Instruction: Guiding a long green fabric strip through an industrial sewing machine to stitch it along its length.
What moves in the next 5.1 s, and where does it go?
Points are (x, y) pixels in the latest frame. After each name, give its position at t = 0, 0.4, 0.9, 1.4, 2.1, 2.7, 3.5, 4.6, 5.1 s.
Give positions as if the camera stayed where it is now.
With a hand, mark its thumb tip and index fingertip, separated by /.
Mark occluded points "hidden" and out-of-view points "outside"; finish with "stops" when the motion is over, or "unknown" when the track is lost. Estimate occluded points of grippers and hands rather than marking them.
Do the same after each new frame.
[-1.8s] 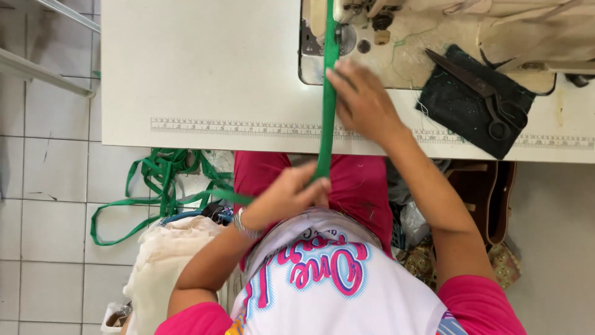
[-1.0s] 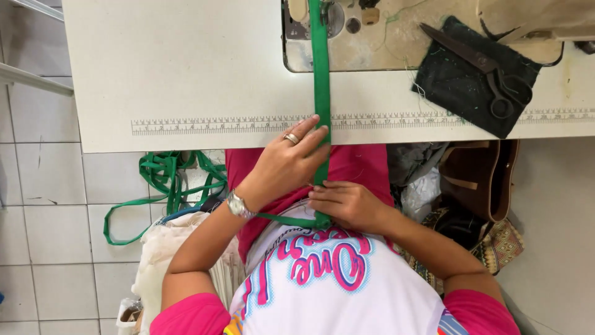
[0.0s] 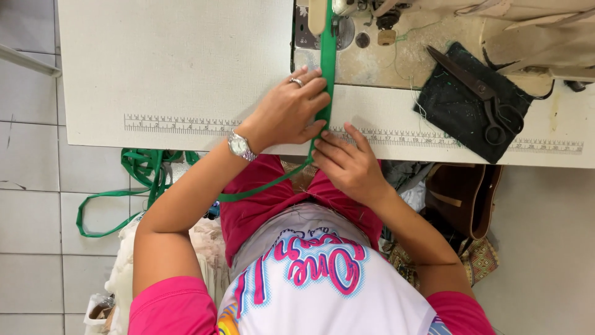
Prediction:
long green fabric strip: (324, 110) (317, 115) (308, 110) (297, 110) (315, 112) (306, 112) (328, 119) (323, 96) (324, 105)
left hand: (324, 122)/(329, 99) (326, 93)/(322, 54) (330, 49)/(321, 3) (325, 10)/(319, 3) (325, 66)/(333, 63) (325, 60)/(335, 55) (340, 188)/(348, 181) (317, 131)/(324, 130) (325, 96)/(326, 84)
right hand: (311, 158)/(312, 153) (319, 125)/(319, 114) (332, 83)/(330, 63) (347, 70)/(344, 51) (353, 72)/(336, 58) (359, 74)/(346, 44) (320, 193)/(320, 191) (327, 123)/(318, 97) (330, 136)/(319, 125)

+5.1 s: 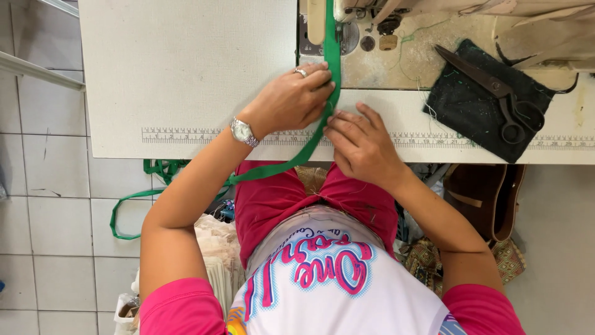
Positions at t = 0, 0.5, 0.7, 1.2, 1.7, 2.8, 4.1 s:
long green fabric strip: (328, 112) (322, 120) (323, 118) (329, 102) (327, 115) (338, 130) (326, 119)
left hand: (329, 103)/(330, 91) (320, 62)/(321, 67) (326, 91)/(327, 85) (343, 113)/(320, 102) (324, 150)/(308, 146) (337, 146)/(342, 148) (321, 61)/(330, 63)
right hand: (335, 142)/(323, 132) (336, 124)/(326, 110) (342, 104)/(334, 85) (355, 80)/(349, 69) (361, 39)/(357, 38) (342, 137)/(334, 127) (338, 77)/(333, 73)

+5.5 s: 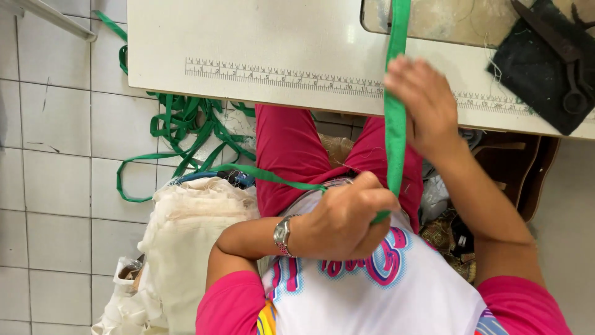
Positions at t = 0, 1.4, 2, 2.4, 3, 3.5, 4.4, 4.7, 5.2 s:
long green fabric strip: (395, 130) (390, 52) (379, 66) (368, 62) (373, 67) (342, 62) (390, 107) (412, 47) (401, 58)
left hand: (380, 211)/(391, 203) (378, 70)/(383, 73) (392, 24)/outside outside (352, 133)/(352, 123) (293, 106)/(276, 88) (343, 135)/(355, 140) (390, 144)/(394, 148) (379, 96)/(368, 99)
right hand: (408, 93)/(387, 78) (385, 89)/(380, 88) (402, 45)/(393, 33) (418, 17)/outside (413, 12)/outside (403, 19)/outside (407, 67)/(408, 64) (388, 78)/(389, 81) (392, 89)/(385, 89)

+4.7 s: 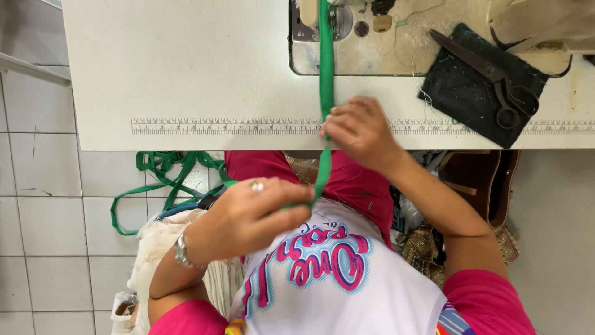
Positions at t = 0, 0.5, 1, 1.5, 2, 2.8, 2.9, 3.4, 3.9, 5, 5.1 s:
long green fabric strip: (326, 107) (327, 110) (326, 81) (313, 87) (258, 109) (330, 91) (329, 91) (316, 98) (300, 103) (322, 117) (314, 123)
left hand: (299, 215)/(306, 216) (303, 154)/(296, 157) (304, 103)/(322, 97) (307, 47)/(316, 44) (303, 16)/(311, 13) (328, 111)/(321, 130) (322, 126)/(322, 117) (337, 73)/(329, 51) (333, 61)/(327, 37) (309, 196)/(288, 204) (289, 225)/(269, 230)
right hand: (322, 126)/(325, 128) (328, 135)/(323, 134) (331, 110)/(327, 103) (337, 76)/(325, 50) (356, 55)/(341, 32) (327, 80)/(321, 66) (326, 82)/(321, 71) (342, 71)/(324, 56) (327, 73)/(325, 65) (348, 63)/(323, 45) (349, 64)/(323, 45)

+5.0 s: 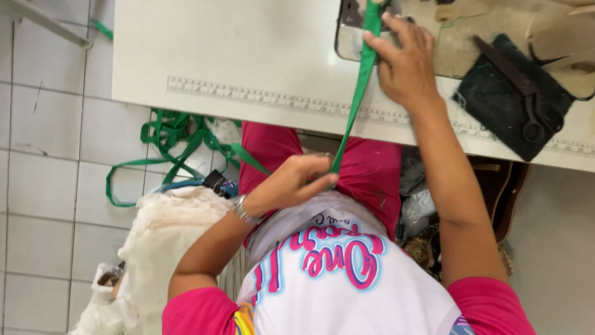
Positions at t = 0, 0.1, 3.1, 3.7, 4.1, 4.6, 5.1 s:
long green fabric strip: (356, 102) (348, 107) (322, 147) (341, 155) (339, 152) (342, 138) (354, 119)
left hand: (336, 176)/(312, 182) (312, 202)/(290, 205) (88, 292)/(92, 293) (255, 287)/(273, 292) (301, 242)/(308, 243) (329, 203)/(331, 198) (355, 170)/(361, 167)
right hand: (385, 56)/(366, 34) (386, 57)/(366, 34) (348, 108)/(339, 95) (350, 99)/(347, 85) (351, 101)/(348, 86) (354, 102)/(351, 85) (363, 97)/(354, 75)

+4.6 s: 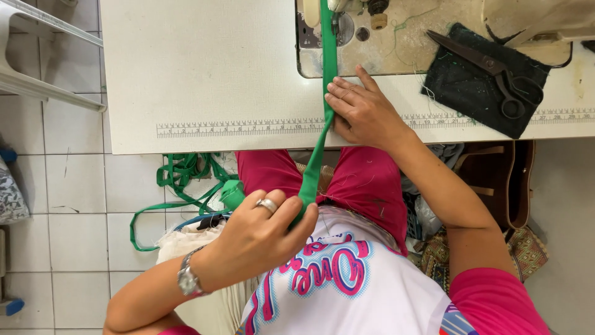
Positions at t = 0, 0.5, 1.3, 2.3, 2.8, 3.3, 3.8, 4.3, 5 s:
long green fabric strip: (320, 149) (331, 129) (329, 93) (319, 114) (315, 107) (314, 118) (330, 105) (324, 103) (320, 103)
left hand: (308, 213)/(310, 208) (334, 178)/(340, 173) (337, 143)/(334, 123) (334, 77)/(326, 76) (339, 43)/(319, 23) (324, 58)/(332, 51) (331, 48)/(330, 44) (327, 56)/(333, 56) (328, 54)/(333, 57)
right hand: (332, 113)/(326, 98) (341, 107)/(327, 89) (336, 103)/(331, 87) (346, 78)/(334, 68) (357, 79)/(341, 59) (357, 75)/(341, 60) (340, 58)/(344, 40) (345, 67)/(339, 56) (354, 69)/(342, 53)

